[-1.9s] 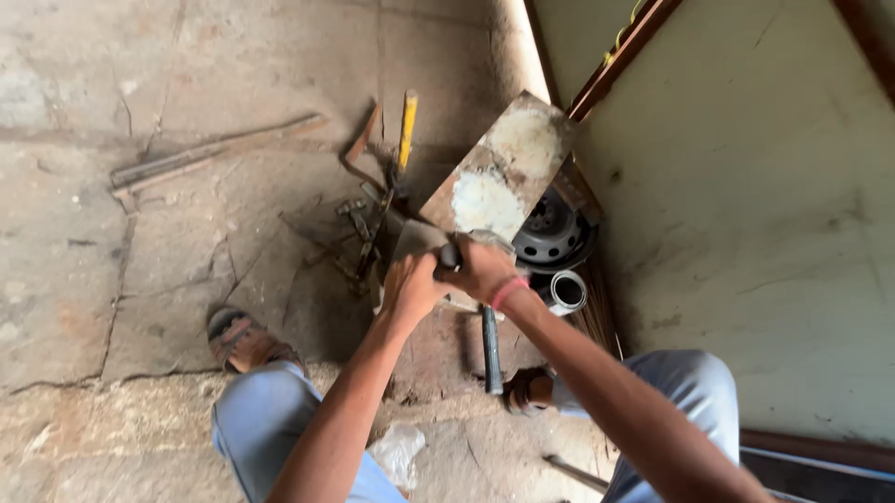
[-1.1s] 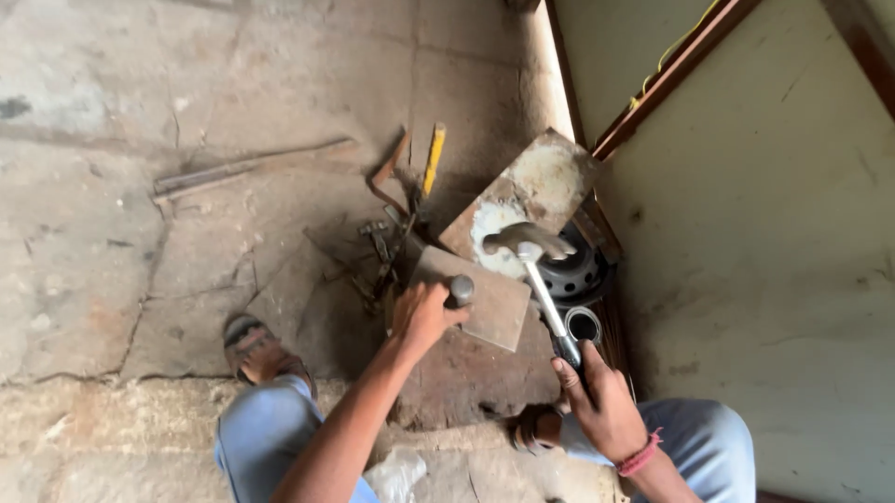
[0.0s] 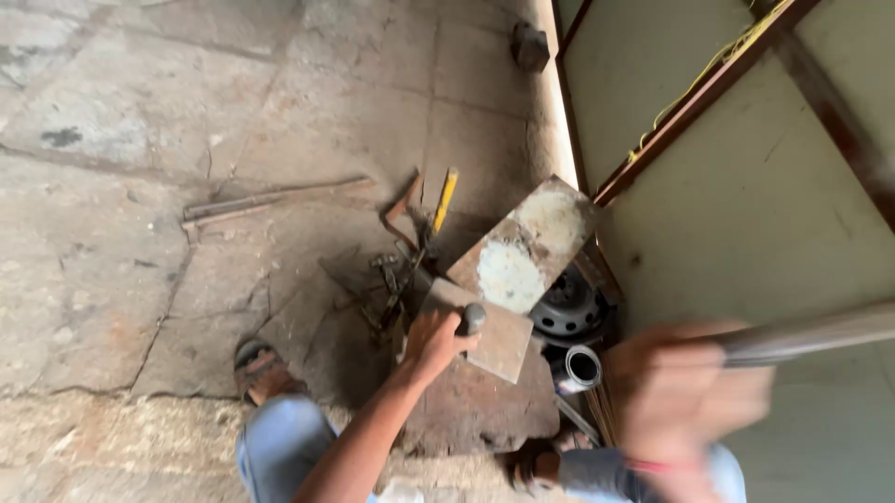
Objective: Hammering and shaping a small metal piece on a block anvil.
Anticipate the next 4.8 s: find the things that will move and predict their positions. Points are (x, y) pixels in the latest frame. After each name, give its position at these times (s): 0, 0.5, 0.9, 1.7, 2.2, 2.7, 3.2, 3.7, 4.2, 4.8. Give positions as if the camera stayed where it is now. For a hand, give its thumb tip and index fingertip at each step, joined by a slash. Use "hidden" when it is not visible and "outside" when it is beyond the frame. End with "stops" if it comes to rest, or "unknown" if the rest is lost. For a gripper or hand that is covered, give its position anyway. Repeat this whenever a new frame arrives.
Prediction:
steel claw hammer with black grip: (804, 335) (651, 378) (555, 369) (559, 364) (533, 381) (526, 356) (570, 327) (593, 351) (578, 342) (574, 337)
steel chisel with round head: (471, 319) (472, 311) (474, 310) (464, 295) (408, 302) (466, 367) (495, 418) (479, 319) (465, 314) (473, 325)
small bent metal strip: hidden hidden hidden hidden (450, 335) (482, 342) (512, 378) (489, 324) (468, 317) (468, 317)
left hand: (477, 339)/(460, 328) (480, 328)/(460, 320) (486, 330)/(469, 317) (481, 300)/(464, 307) (420, 308)/(402, 317) (466, 374)/(465, 342) (486, 433)/(501, 377) (459, 317)/(477, 313) (485, 321)/(486, 314) (495, 309)/(494, 326)
right hand: (596, 361)/(614, 347) (635, 412)/(638, 427) (562, 413)/(570, 412) (559, 405)/(567, 418) (518, 417)/(526, 430) (509, 391)/(513, 399) (535, 390)/(539, 373) (571, 389)/(573, 388) (558, 385)/(562, 389) (560, 381)/(564, 385)

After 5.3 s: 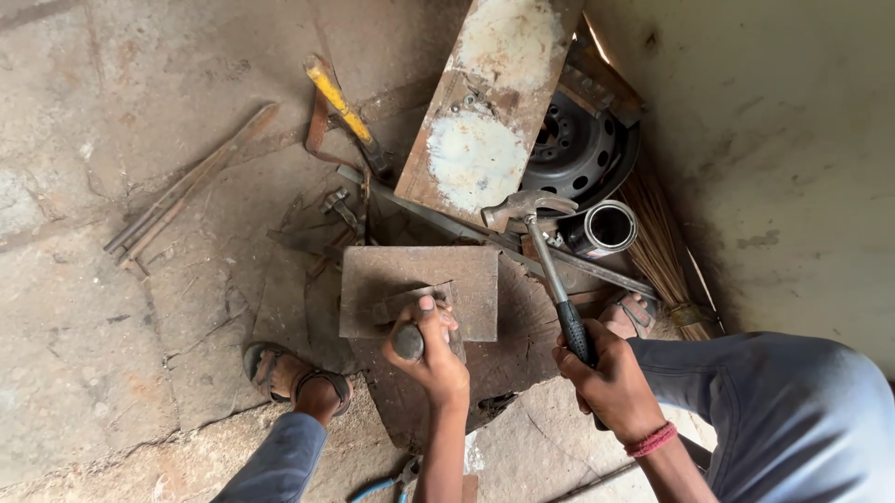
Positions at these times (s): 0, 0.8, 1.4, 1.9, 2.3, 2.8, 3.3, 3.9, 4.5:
steel claw hammer with black grip: (557, 288) (558, 292) (599, 388) (588, 383) (638, 392) (693, 402) (645, 291) (631, 280) (631, 276)
steel chisel with round head: (410, 341) (426, 336) (450, 330) (474, 323) (482, 329) (520, 351) (453, 346) (446, 318) (417, 302)
small bent metal strip: (417, 298) (417, 298) (417, 298) (417, 298) (417, 298) (417, 298) (433, 310) (414, 293) (382, 296)
left hand: (426, 302)/(445, 328) (439, 298)/(455, 319) (460, 296)/(460, 326) (488, 299)/(481, 314) (490, 306)/(485, 323) (532, 321)/(527, 344) (441, 336)/(441, 306) (446, 327)/(453, 266) (457, 286)/(459, 286)
right hand: (557, 355)/(559, 350) (558, 360)/(562, 355) (614, 442)/(609, 421) (600, 425)/(612, 401) (665, 423)/(683, 397) (682, 436)/(684, 424) (619, 329)/(625, 337) (609, 324)/(616, 332) (608, 322)/(616, 325)

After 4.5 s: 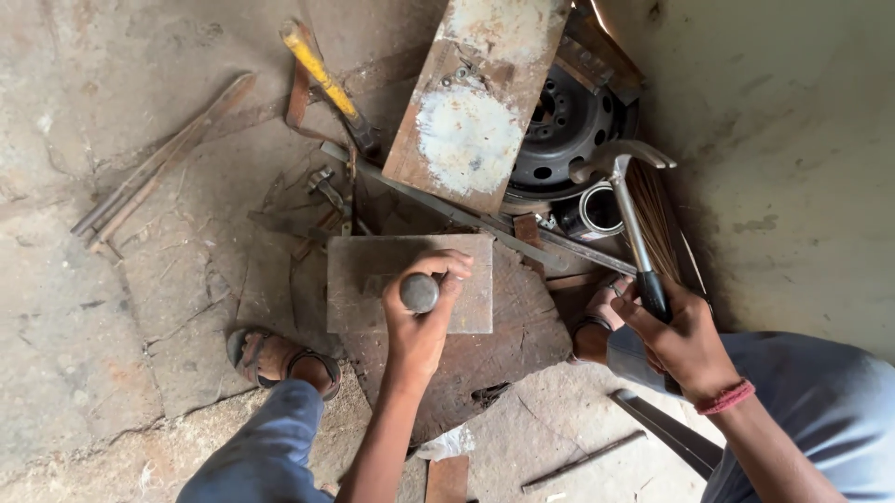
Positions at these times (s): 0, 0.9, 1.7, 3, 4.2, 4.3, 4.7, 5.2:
steel claw hammer with black grip: (642, 260) (631, 260) (623, 263) (533, 359) (568, 369) (557, 369) (566, 361) (647, 339)
steel chisel with round head: (420, 292) (429, 288) (422, 295) (447, 261) (483, 267) (464, 272) (470, 274) (481, 273)
left hand: (461, 274)/(463, 274) (474, 273)/(474, 274) (461, 275)/(461, 277) (476, 253)/(466, 240) (440, 258)/(435, 258) (469, 256)/(462, 257) (485, 260)/(479, 266) (491, 261)/(475, 267)
right hand: (618, 308)/(626, 311) (612, 310)/(613, 309) (605, 316)/(606, 314) (532, 392)/(554, 402) (566, 412)/(587, 414) (556, 407)/(581, 408) (570, 402)/(594, 408) (638, 387)/(639, 397)

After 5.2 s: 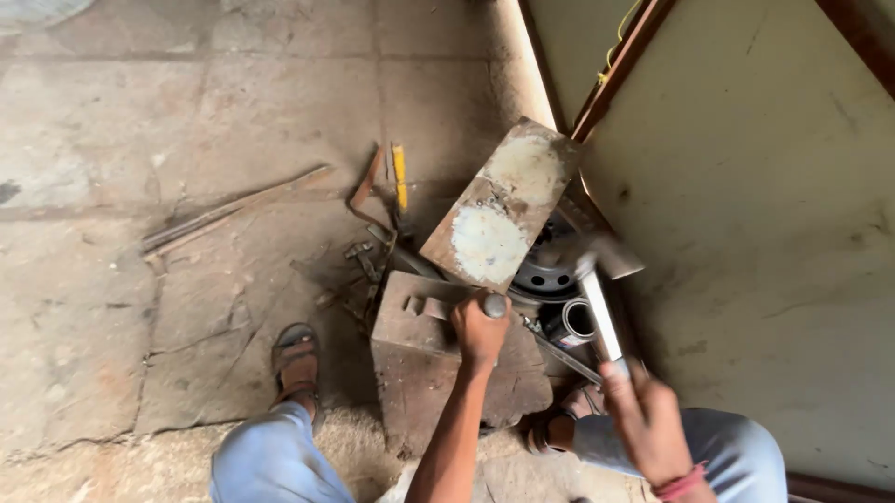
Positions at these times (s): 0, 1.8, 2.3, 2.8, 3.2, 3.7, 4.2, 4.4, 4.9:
steel claw hammer with black grip: (611, 347) (571, 379) (629, 360) (648, 351) (649, 341) (556, 282) (496, 264) (501, 257) (515, 257)
steel chisel with round head: (494, 306) (497, 310) (569, 374) (573, 386) (578, 373) (522, 322) (494, 312) stops
small bent metal strip: (435, 309) (435, 309) (435, 309) (435, 309) (476, 318) (477, 316) (468, 314) stops
left hand: (502, 298)/(491, 300) (499, 298)/(494, 301) (563, 366)/(562, 356) (528, 343)/(547, 315) (463, 315)/(472, 314) (471, 312)/(467, 297) (458, 307)/(467, 300) (456, 310)/(464, 301) (460, 318)/(472, 297)
right hand: (605, 377)/(604, 397) (604, 403)/(610, 407) (598, 392)/(599, 388) (619, 388)/(621, 385) (617, 381)/(625, 376) (536, 323)/(552, 317) (497, 308)/(514, 297) (497, 304)/(516, 294) (507, 304)/(521, 293)

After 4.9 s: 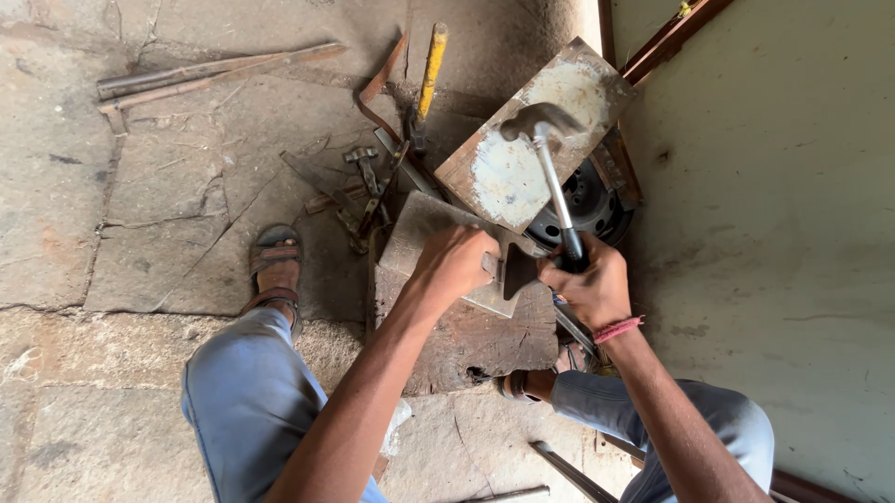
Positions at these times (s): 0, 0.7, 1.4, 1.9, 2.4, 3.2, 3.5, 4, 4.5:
steel claw hammer with black grip: (564, 218) (594, 232) (536, 354) (571, 362) (568, 335) (565, 353) stops
steel chisel with round head: (522, 270) (498, 245) (472, 249) (466, 249) (462, 245) (450, 232) (470, 255) (481, 261) (489, 259)
left hand: (476, 269)/(494, 250) (504, 262)/(495, 254) (477, 263)/(464, 258) (475, 263)/(457, 256) (474, 260)/(457, 261) (481, 244)/(472, 248) (500, 246)/(495, 258) (503, 250)/(506, 238) (517, 247)/(507, 242)
right hand: (541, 268)/(559, 259) (576, 263)/(565, 281) (536, 378)/(546, 382) (559, 371)/(567, 367) (557, 361)/(554, 371) (561, 375)/(559, 397) (556, 369)/(548, 392) (552, 369)/(550, 388) (551, 374)/(549, 391)

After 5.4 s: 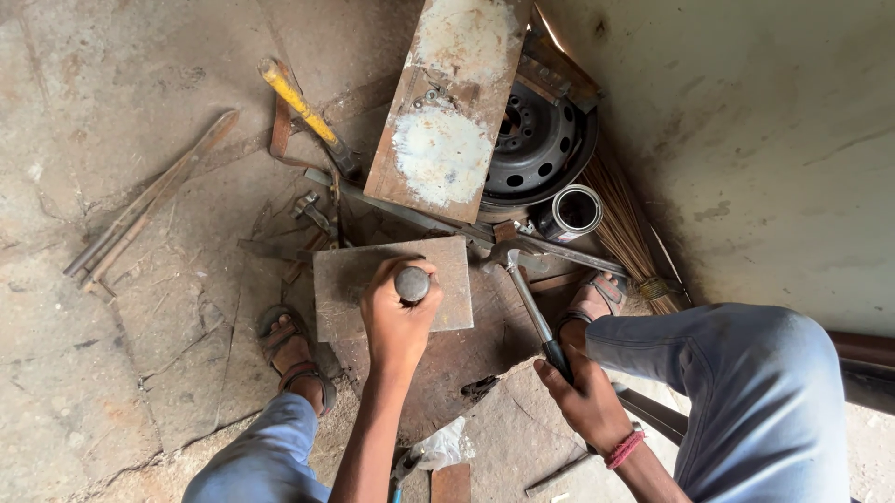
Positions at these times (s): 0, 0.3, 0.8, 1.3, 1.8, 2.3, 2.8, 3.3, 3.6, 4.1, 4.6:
steel claw hammer with black grip: (541, 327) (542, 328) (530, 342) (509, 347) (419, 230) (394, 226) (395, 226) (496, 280) (508, 326) (529, 344) (716, 354)
steel chisel with round head: (411, 284) (405, 285) (411, 279) (432, 274) (424, 277) (402, 287) (415, 277) (425, 265) (428, 267) (430, 265) (430, 279)
left hand: (432, 282)/(429, 271) (431, 280)/(428, 271) (435, 280)/(433, 269) (442, 280)/(440, 279) (440, 284)/(436, 269) (427, 298)/(399, 255) (443, 279)/(432, 245) (450, 284)/(429, 258) (445, 281)/(430, 256) (442, 281)/(434, 261) (443, 287)/(438, 265)
right hand: (537, 366)/(552, 382) (541, 360)/(552, 382) (539, 378)/(553, 395) (517, 382)/(542, 390) (400, 292)/(422, 261) (393, 280)/(407, 269) (389, 280)/(408, 270) (492, 316)/(520, 324) (517, 361)/(543, 352) (539, 374)/(559, 361) (577, 403)/(582, 377)

